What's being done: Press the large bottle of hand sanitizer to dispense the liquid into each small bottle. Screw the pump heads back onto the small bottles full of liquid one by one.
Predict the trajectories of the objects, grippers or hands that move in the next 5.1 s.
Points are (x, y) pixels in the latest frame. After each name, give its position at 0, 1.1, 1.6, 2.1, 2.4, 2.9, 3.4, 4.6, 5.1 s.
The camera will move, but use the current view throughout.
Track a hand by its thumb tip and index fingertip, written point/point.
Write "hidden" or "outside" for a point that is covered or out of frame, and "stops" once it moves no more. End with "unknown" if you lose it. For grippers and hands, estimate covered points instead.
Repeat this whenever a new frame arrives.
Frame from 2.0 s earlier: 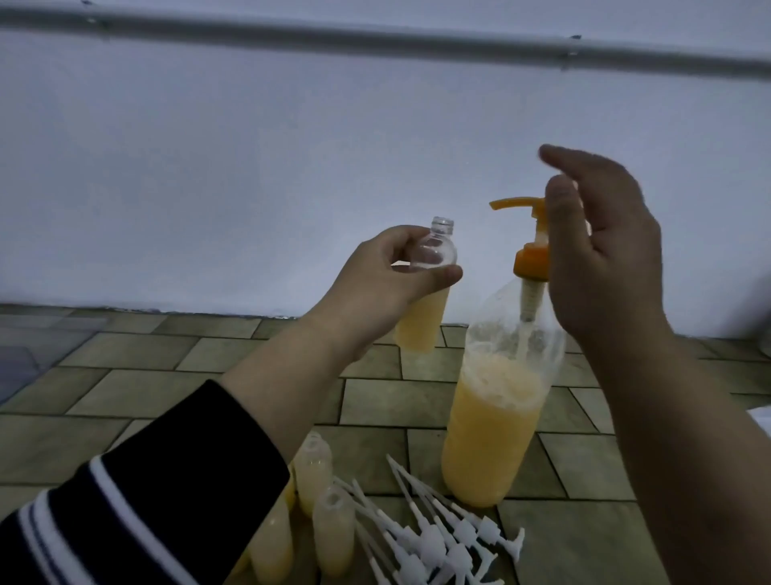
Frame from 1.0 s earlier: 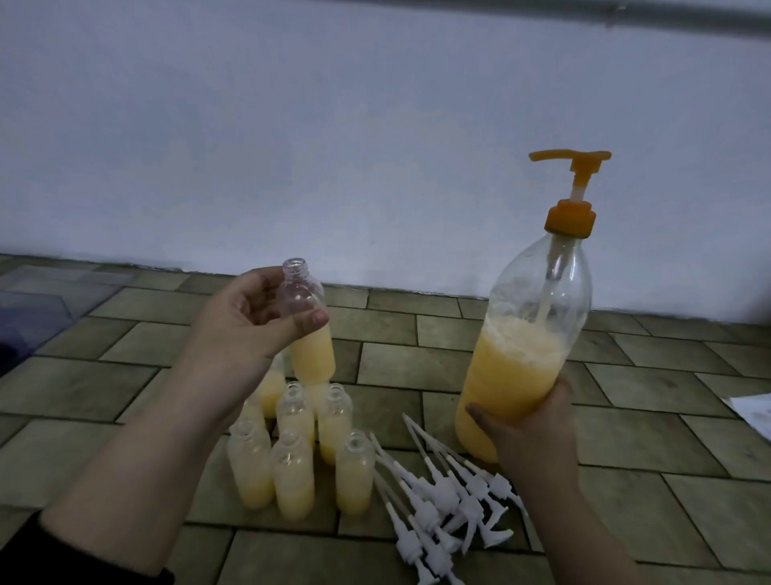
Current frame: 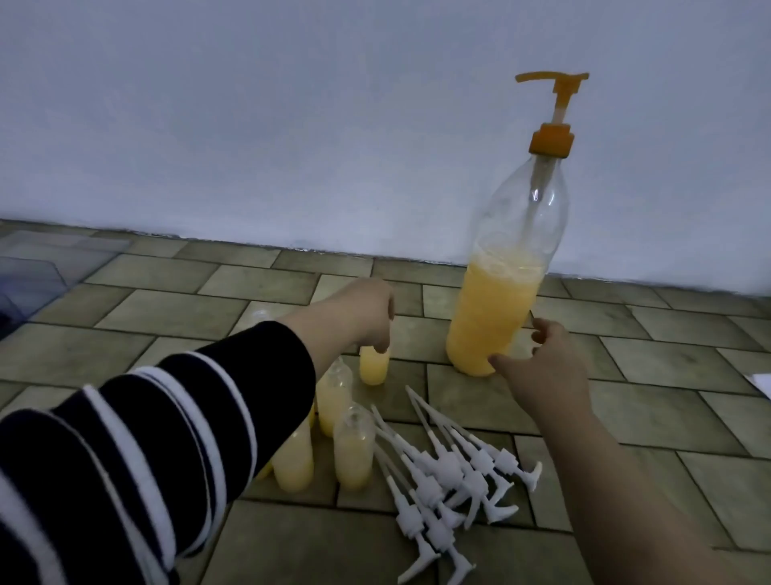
small clear bottle of yellow liquid: (245, 438) (245, 438) (234, 435) (190, 401) (202, 366) (231, 358) (207, 346) (237, 312) (274, 305)
white pump head with tube: (506, 462) (502, 444) (450, 393) (365, 326) (198, 288) (213, 201) (215, 160) (240, 150) (282, 153)
left hand: (388, 345)/(393, 313) (249, 470)/(219, 422) (256, 439)/(249, 405) (239, 410)/(213, 348) (245, 393)/(245, 303) (256, 345)/(291, 301) (231, 321)/(286, 295) (290, 284)/(320, 273) (312, 266)/(348, 273)
right hand: (489, 353)/(536, 314) (492, 455)/(493, 434) (463, 409)/(451, 363) (404, 333)/(374, 300) (219, 286)/(246, 283) (269, 224)/(275, 197) (254, 185)/(265, 162) (317, 153)/(308, 177) (307, 157)/(325, 164)

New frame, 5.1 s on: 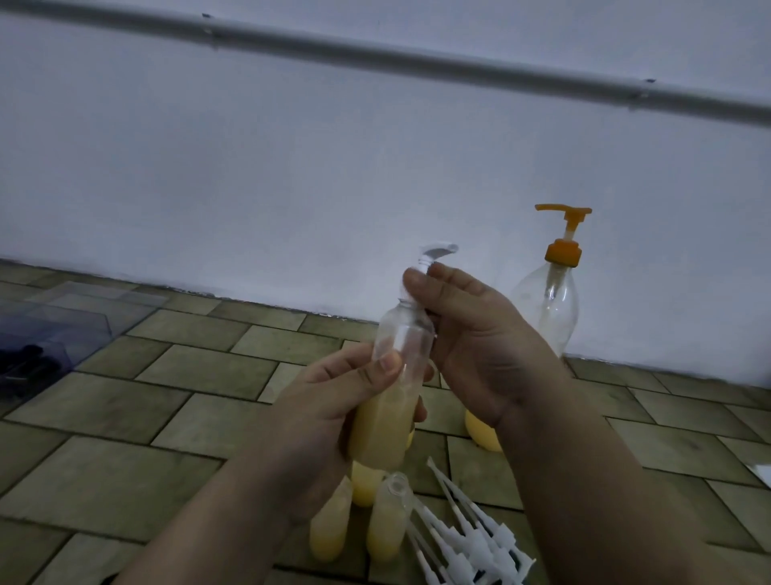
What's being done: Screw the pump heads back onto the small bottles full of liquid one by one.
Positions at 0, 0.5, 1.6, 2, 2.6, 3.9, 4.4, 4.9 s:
small clear bottle of yellow liquid: (392, 388) (398, 395) (272, 510) (282, 508) (285, 497) stops
small clear bottle of yellow liquid: (330, 520) (330, 520) (330, 520) (330, 520) (330, 520) (364, 460) (384, 447) (391, 440)
white pump head with tube: (414, 287) (414, 296) (258, 464) (277, 464) (272, 457) stops
white pump head with tube: (502, 537) (502, 537) (502, 537) (499, 543) (513, 506) (536, 380) (422, 377) (418, 378)
left hand: (412, 358)/(429, 361) (421, 367)/(429, 364) (303, 505)/(281, 471) (295, 542)/(266, 468) (363, 531)/(331, 461) (395, 461)/(383, 402) (432, 484)/(407, 385) (433, 461)/(423, 387)
right hand: (413, 280)/(406, 274) (425, 291)/(402, 293) (507, 525)/(505, 503) (489, 525)/(489, 518) (503, 518)/(504, 488) (545, 409)/(515, 368) (394, 383)/(412, 377) (423, 398)/(429, 328)

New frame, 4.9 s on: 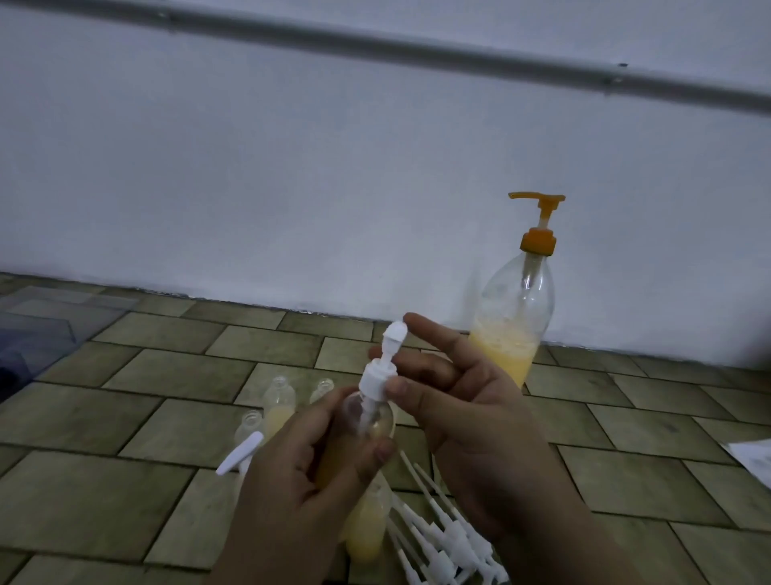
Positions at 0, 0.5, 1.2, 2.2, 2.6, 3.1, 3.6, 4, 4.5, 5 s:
small clear bottle of yellow liquid: (353, 446) (348, 430) (348, 431) (318, 527) (319, 517) (320, 510) (320, 510) (320, 510) (320, 510) hidden
small clear bottle of yellow liquid: (367, 521) (367, 521) (367, 521) (367, 521) (367, 521) (367, 521) (372, 505) (383, 504) (396, 509) (421, 481)
white pump head with tube: (377, 380) (369, 350) (367, 348) (314, 482) (318, 474) stops
white pump head with tube: hidden hidden hidden (459, 540) (462, 540) (464, 544) (521, 509) (535, 500) (541, 476) (448, 400)
left hand: (397, 466)/(387, 388) (386, 413)/(389, 368) (380, 398)/(375, 356) (340, 505)/(328, 473) (338, 502)/(321, 451) outside/(385, 508) (406, 568)/(367, 473) (404, 565)/(387, 491) (418, 526)/(405, 478) (459, 476)/(434, 401)
right hand: (386, 400)/(396, 324) (387, 354)/(379, 311) (354, 357)/(358, 336) (506, 487)/(507, 471) (463, 532)/(470, 519) (447, 538)/(450, 507) (504, 536)/(508, 502) (514, 511)/(526, 471) (541, 490)/(522, 453) (443, 409)/(416, 351)

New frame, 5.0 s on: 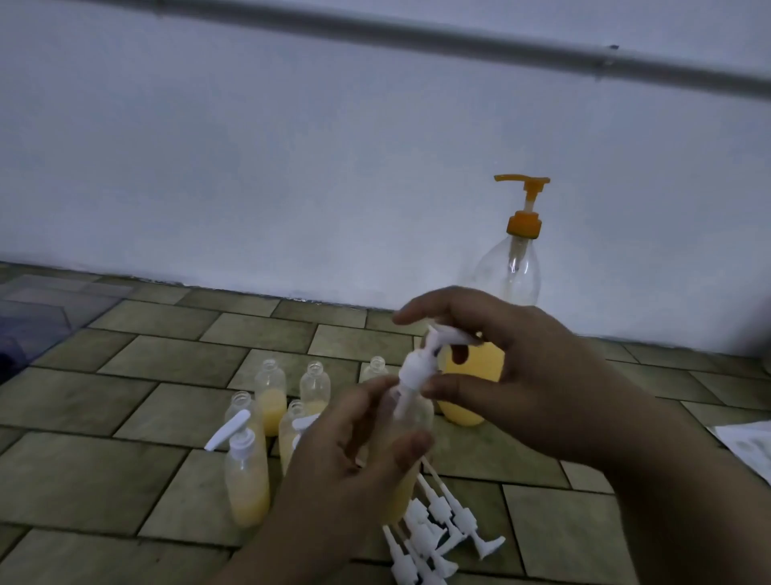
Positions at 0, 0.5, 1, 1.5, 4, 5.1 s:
small clear bottle of yellow liquid: (399, 452) (392, 434) (383, 447) (381, 454) (430, 412) (430, 412)
small clear bottle of yellow liquid: (242, 416) (242, 416) (242, 416) (242, 416) (208, 398) (222, 392)
white pump head with tube: (418, 369) (416, 327) (408, 338) (407, 350) (437, 377) (437, 377)
white pump head with tube: (465, 521) (465, 521) (465, 521) (465, 521) (483, 514) (437, 430)
left hand: (431, 445)/(413, 377) (421, 383)/(433, 366) (410, 397)/(427, 388) (420, 431)/(429, 398) (221, 416)/(213, 394) (252, 426)/(254, 354)
right hand: (417, 381)/(391, 324) (394, 333)/(402, 324) (405, 340)/(405, 321) (412, 348)/(403, 307) (460, 542)/(465, 512) (415, 444)/(406, 420)

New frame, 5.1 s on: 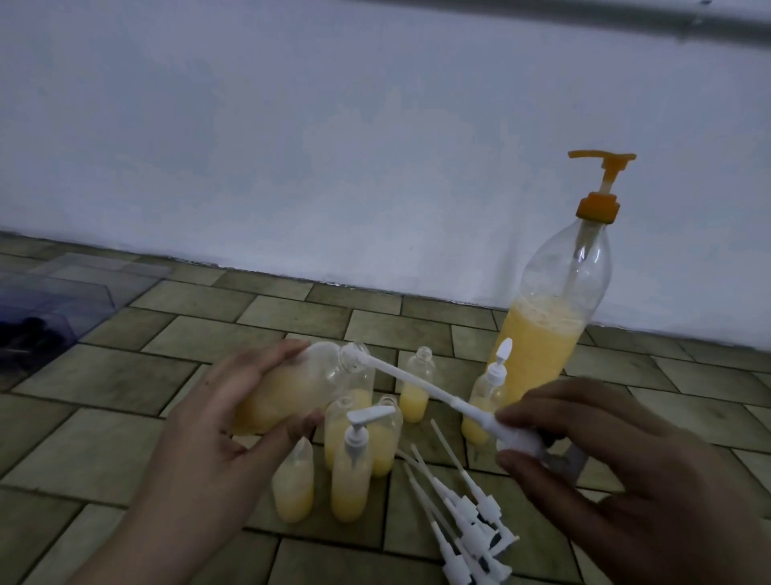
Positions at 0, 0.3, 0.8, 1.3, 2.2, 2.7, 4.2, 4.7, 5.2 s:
small clear bottle of yellow liquid: (295, 388) (324, 370) (363, 331) (414, 358) (414, 378) (428, 344) (518, 435) stops
small clear bottle of yellow liquid: hidden hidden hidden hidden hidden hidden (314, 385) (253, 347) hidden
white pump head with tube: (519, 437) (474, 328) (430, 246) (481, 248) (466, 255) (500, 254) (535, 397) stops
white pump head with tube: (488, 509) (488, 509) (488, 509) (488, 509) (488, 509) (488, 509) (489, 508) (501, 491) hidden
left hand: (320, 423)/(320, 346) (358, 396)/(366, 313) (406, 356)/(388, 282) (464, 380)/(464, 315) (451, 380)/(461, 329) (474, 366)/(475, 309) (321, 397)/(314, 371) (264, 346)/(251, 335) unknown
right hand: (507, 455)/(491, 426) (454, 357)/(433, 257) (453, 214)/(441, 196) (468, 238)/(443, 213) (482, 244)/(448, 243) (510, 265)/(481, 231) (478, 517)/(495, 496) (479, 482)/(493, 485) unknown

